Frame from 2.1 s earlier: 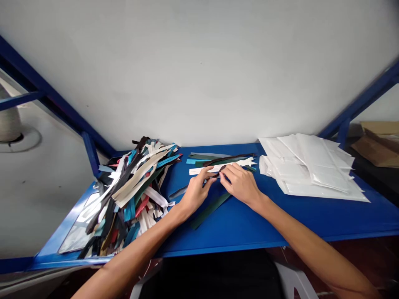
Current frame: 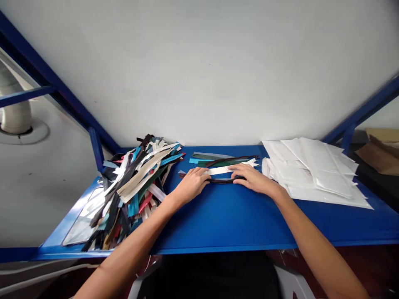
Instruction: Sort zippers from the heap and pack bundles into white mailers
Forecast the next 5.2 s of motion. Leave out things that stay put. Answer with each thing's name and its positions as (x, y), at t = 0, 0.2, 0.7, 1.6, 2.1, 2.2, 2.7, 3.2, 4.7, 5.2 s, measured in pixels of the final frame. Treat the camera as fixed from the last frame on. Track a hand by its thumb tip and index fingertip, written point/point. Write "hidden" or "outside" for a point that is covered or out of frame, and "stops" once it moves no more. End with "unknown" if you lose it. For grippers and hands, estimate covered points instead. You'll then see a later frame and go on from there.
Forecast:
bundle of assorted zippers: (221, 173) (222, 177) (221, 176) (221, 176) (221, 174) (221, 174) (222, 171) (217, 163) (226, 163) (226, 163)
beige zipper: (143, 174) (143, 174) (143, 174) (143, 174) (143, 174) (143, 174) (143, 174) (143, 174) (239, 190) (240, 184)
left hand: (209, 181)/(211, 180) (207, 181)/(212, 176) (206, 179)/(211, 177) (204, 179)/(211, 175) (205, 178)/(213, 176) (205, 178)/(213, 175) (206, 178)/(212, 173) (203, 167)/(202, 158) (219, 172)/(218, 176) (221, 174)/(216, 181)
right hand: (233, 181)/(232, 183) (232, 180)/(229, 179) (232, 178)/(230, 180) (232, 179)/(230, 180) (231, 177)/(227, 175) (230, 177)/(227, 175) (231, 175)/(225, 166) (234, 166)/(230, 159) (225, 176)/(225, 175) (219, 178)/(222, 184)

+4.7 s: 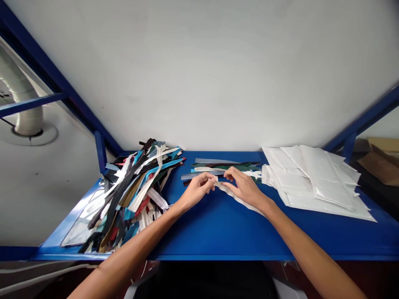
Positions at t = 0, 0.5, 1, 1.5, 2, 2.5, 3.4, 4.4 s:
bundle of assorted zippers: (221, 169) (221, 169) (221, 169) (221, 169) (221, 169) (221, 169) (216, 170) (219, 221)
beige zipper: (236, 197) (237, 191) (212, 161) (218, 180) (212, 182) (209, 163) (217, 175) hidden
left hand: (216, 178)/(216, 182) (218, 180)/(213, 187) (187, 157)/(185, 164) (216, 182)/(214, 167) (219, 186)/(220, 186) (179, 155)/(184, 157) (210, 179)/(207, 161) (215, 209)/(223, 185)
right hand: (222, 182)/(223, 182) (216, 184)/(220, 190) (241, 167)/(242, 171) (225, 177)/(225, 179) (215, 188)/(219, 180) (238, 166)/(242, 162) (226, 164)/(223, 166) (225, 203)/(224, 202)

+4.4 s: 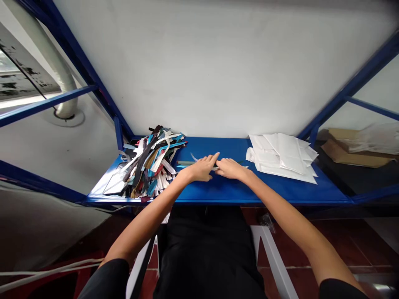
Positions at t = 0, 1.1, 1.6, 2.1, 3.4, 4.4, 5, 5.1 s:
bundle of assorted zippers: (212, 167) (222, 184) (305, 159) (295, 164) (320, 186) (247, 196) (245, 193) (245, 191)
white bubble mailer: (289, 150) (289, 150) (286, 152) (269, 153) (272, 174) (213, 186) stops
left hand: (210, 173)/(216, 158) (222, 177)/(226, 161) (209, 183)/(205, 168) (211, 183)/(211, 174) (226, 196)/(217, 168) (231, 199)/(233, 185) (230, 205)/(232, 186) (231, 205)/(232, 183)
right hand: (217, 170)/(217, 170) (208, 190)/(207, 193) (289, 163)/(297, 166) (278, 162)/(279, 164) (281, 176)/(289, 188) (246, 205)/(254, 208) (249, 204)/(251, 198) (245, 201)/(249, 195)

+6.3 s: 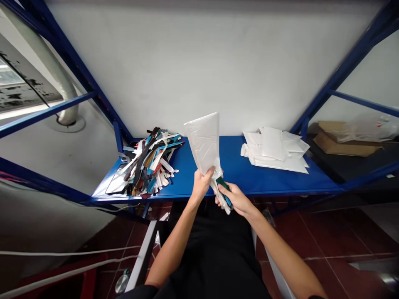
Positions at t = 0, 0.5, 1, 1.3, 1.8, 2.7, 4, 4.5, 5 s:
bundle of assorted zippers: (223, 191) (222, 202) (219, 189) (218, 181) hidden hidden hidden hidden hidden
white bubble mailer: (206, 148) (196, 160) (203, 161) (189, 158) (211, 161) (211, 159) (228, 129) (226, 134) (225, 135)
left hand: (215, 165)/(219, 168) (214, 173)/(216, 170) (225, 172)/(228, 173) (209, 162)/(208, 156) (231, 176)/(235, 175) (211, 151)/(210, 148) (197, 137)/(204, 137) (214, 152)/(213, 155) (177, 140)/(180, 140)
right hand: (218, 184)/(216, 192) (213, 188)/(213, 190) (221, 181)/(220, 178) (220, 187)/(218, 173) (237, 182)/(220, 166) (217, 145)/(219, 143) (231, 122)/(232, 120) (213, 141)/(210, 139) (214, 144)/(211, 142)

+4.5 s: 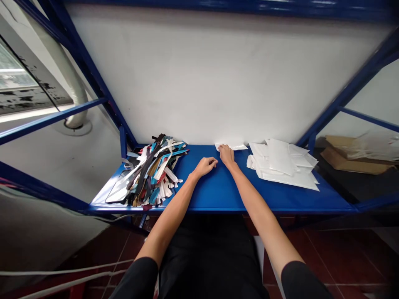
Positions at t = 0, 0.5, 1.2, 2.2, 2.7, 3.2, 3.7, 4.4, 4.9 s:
red zipper: hidden hidden (211, 158) (214, 160) (237, 148) (221, 152) (223, 152) stops
left hand: (219, 163)/(218, 167) (182, 149)/(184, 150) (217, 157)/(219, 157) (180, 149)/(169, 141) (219, 161)/(217, 166) (213, 149)/(215, 154) (213, 149)/(215, 148) (210, 151)/(214, 152) (213, 153)/(216, 152)
right hand: (218, 152)/(214, 149) (219, 155)/(215, 152) (218, 150)/(212, 158) (226, 145)/(223, 152) (254, 142)/(247, 145) (207, 161)/(210, 157) (212, 155)/(210, 157) (212, 154)/(212, 157) (212, 156)/(217, 160)

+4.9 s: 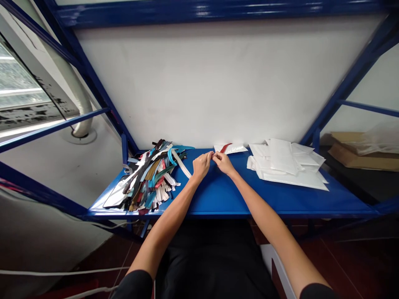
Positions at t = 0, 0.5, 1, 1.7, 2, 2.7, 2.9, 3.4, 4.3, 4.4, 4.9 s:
red zipper: (219, 153) (214, 157) (210, 158) (211, 162) (223, 159) stops
turquoise zipper: (177, 149) (177, 149) (177, 149) (180, 150) (214, 153) (216, 152) (226, 157) (226, 153) (215, 154) stops
left hand: (211, 153)/(214, 153) (194, 149)/(190, 145) (205, 149)/(207, 151) (179, 152)/(180, 149) (209, 156)/(206, 155) (211, 154)/(210, 155) (210, 154)/(215, 158) (211, 158)/(213, 161) (201, 153)/(205, 155) (202, 155)/(205, 156) (204, 155)/(202, 167)
right hand: (210, 156)/(215, 161) (230, 145)/(230, 150) (214, 156)/(217, 160) (227, 152)/(230, 160) (203, 166)/(204, 164) (206, 166)/(206, 168) (207, 161)/(208, 167) (214, 158)/(215, 162) (220, 157)/(222, 161) (222, 156)/(224, 160) (224, 157)/(224, 159)

